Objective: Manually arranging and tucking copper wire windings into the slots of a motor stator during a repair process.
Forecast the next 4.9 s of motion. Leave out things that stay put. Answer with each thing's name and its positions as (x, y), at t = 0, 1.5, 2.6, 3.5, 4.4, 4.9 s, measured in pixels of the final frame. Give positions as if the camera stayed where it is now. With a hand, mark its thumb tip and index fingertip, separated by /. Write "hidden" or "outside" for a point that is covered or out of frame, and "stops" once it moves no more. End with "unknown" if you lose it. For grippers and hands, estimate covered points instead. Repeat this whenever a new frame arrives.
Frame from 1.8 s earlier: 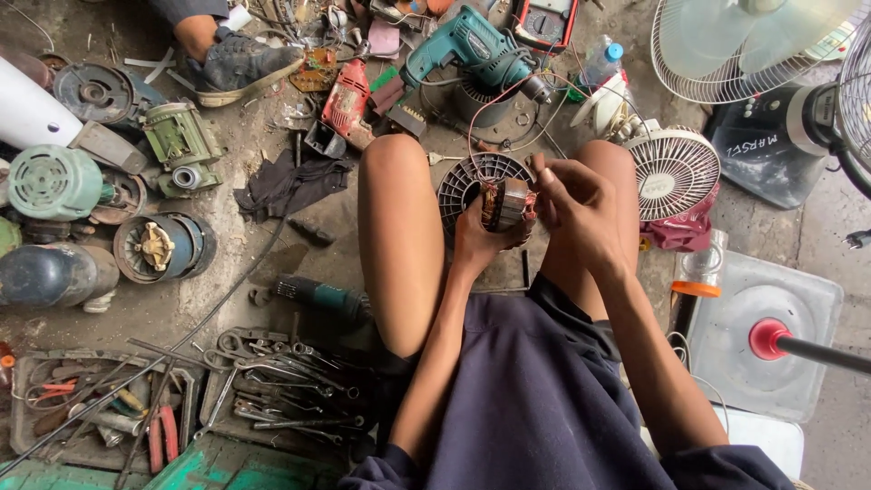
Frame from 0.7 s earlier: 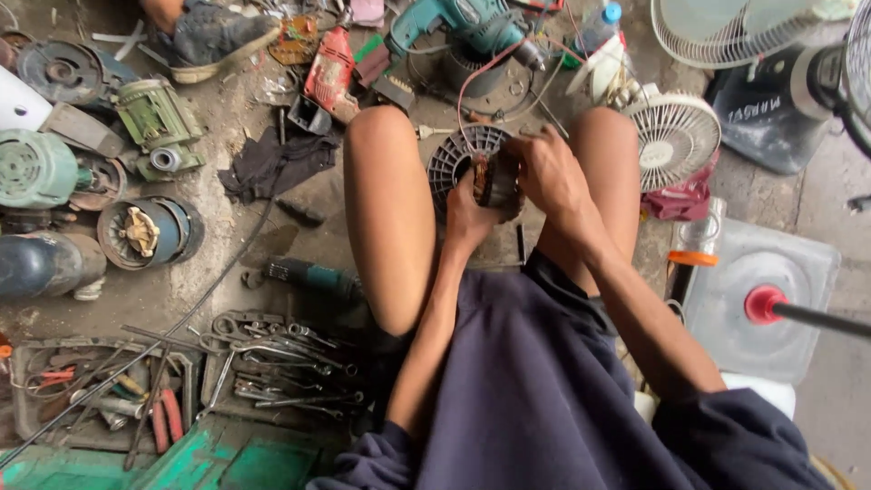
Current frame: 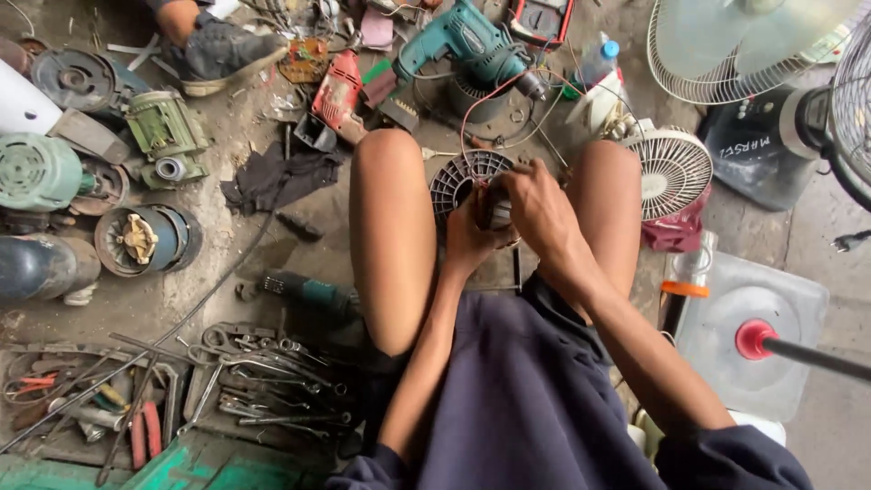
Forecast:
motor stator with copper windings: (495, 206) (489, 219) (502, 204) (491, 178) (484, 188) (498, 199)
reddish-brown piece of sandpaper: hidden (601, 195) (585, 174) (546, 175) hidden hidden
left hand: (518, 231)/(495, 201) (419, 173)/(432, 190) (449, 163)/(461, 177) (470, 141)/(462, 146) (462, 157)/(464, 157) (540, 203)/(501, 213)
right hand: (514, 195)/(504, 190) (595, 191)/(593, 184) (579, 173)/(580, 173) (546, 181)/(545, 174) (499, 176)/(498, 178) (508, 214)/(516, 185)

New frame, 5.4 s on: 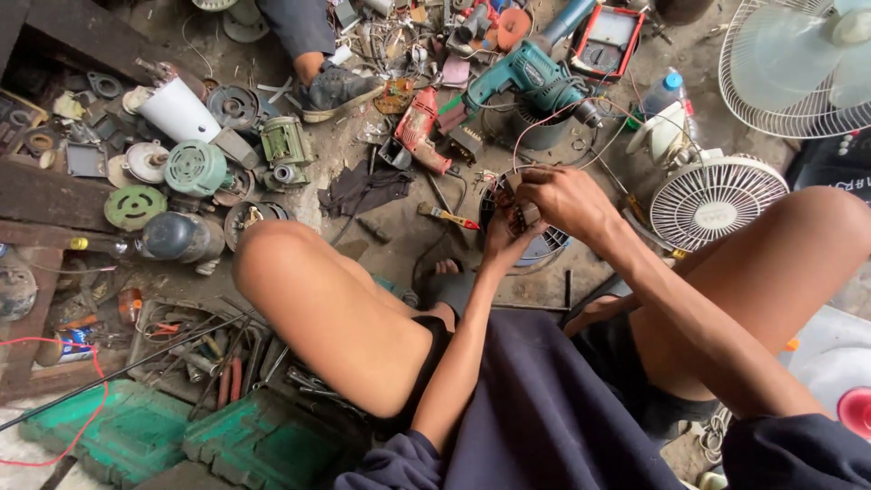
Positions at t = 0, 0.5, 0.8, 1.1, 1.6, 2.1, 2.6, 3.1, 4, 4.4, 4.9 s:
motor stator with copper windings: (517, 208) (520, 204) (511, 192) (504, 191) (509, 193) (505, 191) (506, 194) (505, 193) (504, 194) (512, 200) (506, 193)
left hand: (551, 223)/(527, 200) (543, 226)/(526, 205) (536, 225)/(520, 204) (527, 219)/(511, 207) (533, 217)/(512, 192) (531, 216)/(512, 194) (526, 221)/(515, 214) (535, 225)/(514, 202) (520, 220)/(509, 218) (534, 228)/(514, 205) (530, 222)/(518, 215)
right hand: (527, 199)/(524, 200) (526, 195)/(527, 186) (520, 195)/(515, 189) (506, 184)/(500, 185) (511, 192)/(513, 191) (514, 193)/(514, 191) (498, 189)/(500, 187) (503, 195)/(506, 192) (497, 192)/(499, 190) (514, 199)/(519, 201) (501, 190)/(501, 187)

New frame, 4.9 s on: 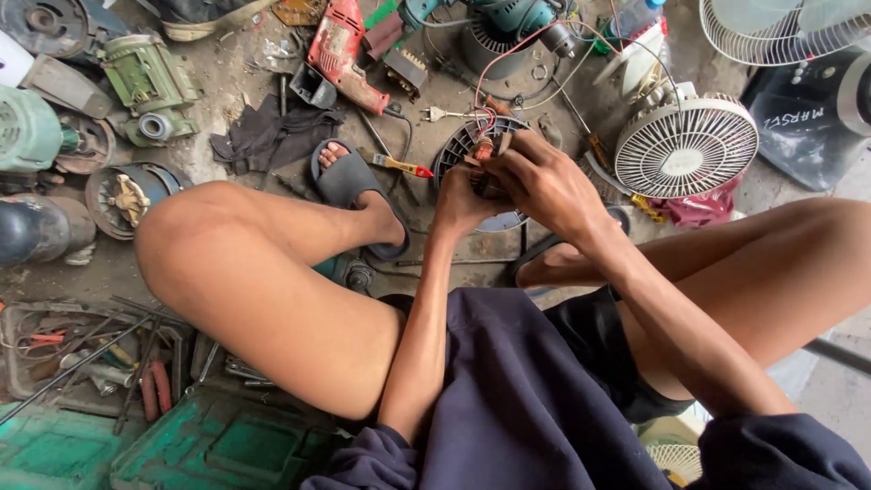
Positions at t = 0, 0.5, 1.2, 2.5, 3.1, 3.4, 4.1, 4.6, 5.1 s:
reddish-brown piece of sandpaper: hidden hidden hidden hidden hidden hidden (575, 143) (573, 150) (558, 137)
left hand: (520, 200)/(504, 191) (513, 190)/(499, 185) (526, 207)/(500, 168) (515, 203)/(498, 198) (519, 205)/(494, 181) (517, 202)/(499, 187) (534, 199)/(512, 158) (516, 175)/(504, 169) (536, 203)/(514, 163)
right hand: (493, 171)/(494, 167) (495, 175)/(498, 173) (514, 182)/(519, 182) (490, 175)/(494, 175) (495, 175)/(501, 177) (500, 177)/(502, 174) (570, 138)/(568, 135) (584, 135)/(567, 140) (552, 149)/(557, 136)

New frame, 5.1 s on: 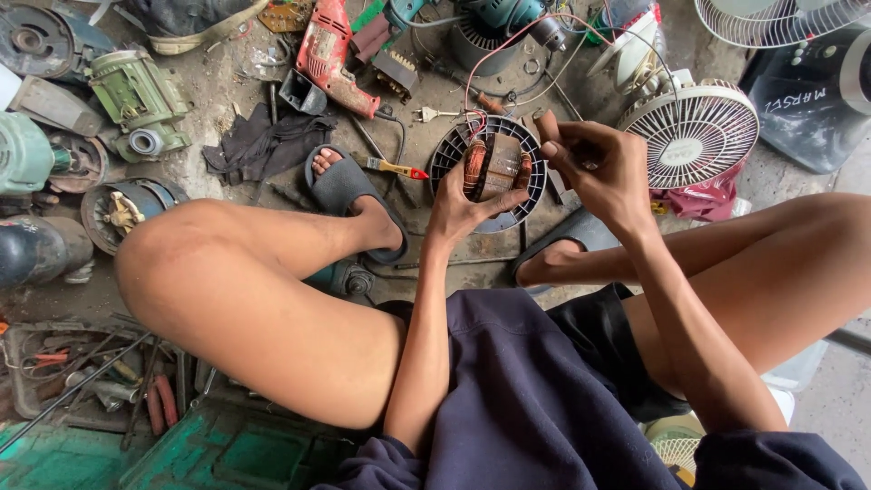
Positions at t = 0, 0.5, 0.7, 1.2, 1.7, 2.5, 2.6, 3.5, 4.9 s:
reddish-brown piece of sandpaper: (550, 136) (537, 140) (521, 150) (503, 157) hidden hidden hidden hidden (540, 132)
left hand: (530, 204)/(507, 163) (527, 217)/(500, 161) (525, 211)/(498, 163) (519, 209)/(496, 163) (520, 198)/(493, 161) (510, 200)/(491, 165) (513, 210)/(490, 164) (514, 212)/(494, 164) (523, 197)/(495, 160)
right hand: (544, 149)/(548, 136) (525, 136)/(516, 127) (521, 149)/(510, 139) (532, 178)/(511, 153) (520, 205)/(497, 157) (509, 200)/(491, 154) (514, 175)/(498, 145) (518, 173)/(502, 146) (530, 141)/(526, 137)

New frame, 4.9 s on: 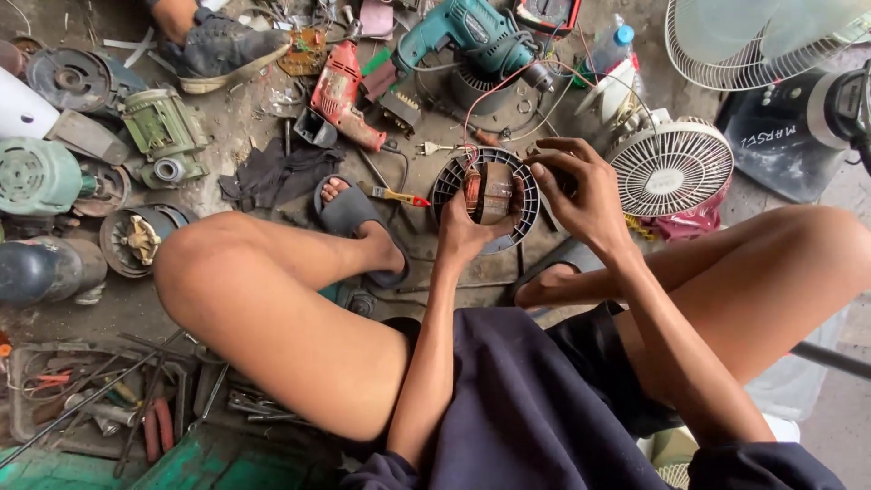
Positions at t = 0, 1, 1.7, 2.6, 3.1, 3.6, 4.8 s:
motor stator with copper windings: (493, 193) (496, 195) (497, 199) (503, 194) (525, 198) (515, 216) (506, 211)
reddish-brown piece of sandpaper: (540, 163) (516, 179) (514, 180) (614, 176) hidden hidden hidden
left hand: (525, 222)/(499, 189) (528, 226)/(499, 190) (527, 228)/(500, 193) (535, 225)/(508, 195) (521, 179)/(508, 212) (524, 203)/(507, 232) (462, 196)/(489, 216)
right hand: (531, 171)/(527, 167) (508, 185)/(528, 179) (510, 191)/(527, 180) (593, 188)/(609, 185) (625, 188)/(626, 188) (598, 204)/(601, 184) (606, 245)/(623, 237)

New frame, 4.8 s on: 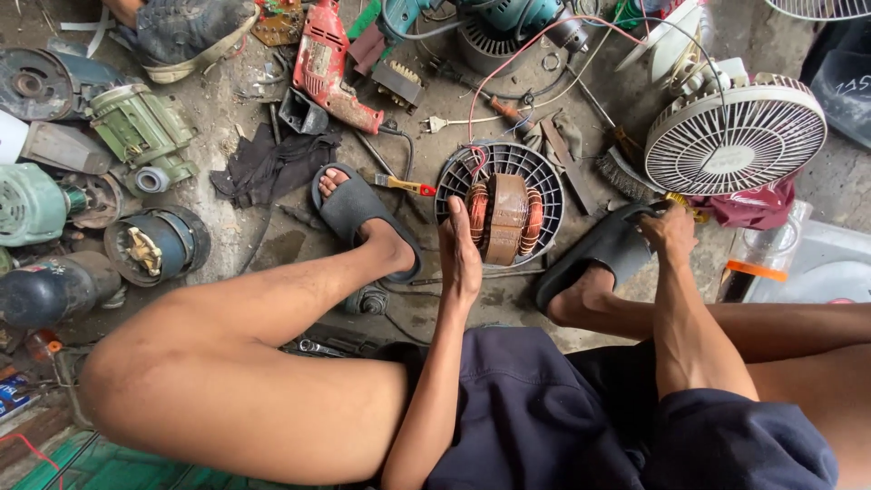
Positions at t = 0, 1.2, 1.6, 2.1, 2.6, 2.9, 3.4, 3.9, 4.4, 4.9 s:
motor stator with copper windings: (505, 218) (498, 220) (496, 213) (503, 217) (505, 214) (507, 215) (503, 217) (509, 210) (489, 214) (488, 211)
wire brush with yellow handle: (645, 189) (645, 189) (637, 204) (638, 212) (722, 274) (763, 278) (827, 257) (770, 268) (762, 250) (755, 249)
left hand: (451, 206)/(488, 219) (456, 209)/(486, 215) (450, 203)/(474, 193) (506, 215)/(502, 219) (500, 227)/(500, 227) (501, 227)/(500, 223) (510, 231)/(499, 229) (515, 263)/(505, 229) (494, 218)/(493, 211) (494, 235)/(491, 209)
right hand: (639, 219)/(661, 209) (655, 233)/(689, 216) (676, 217)/(679, 211) (647, 200)/(657, 223) (737, 216)/(745, 248) (764, 239)/(789, 254) (827, 219)/(830, 226) (752, 228)/(772, 244) (750, 227)/(769, 228) (748, 228)/(771, 226)

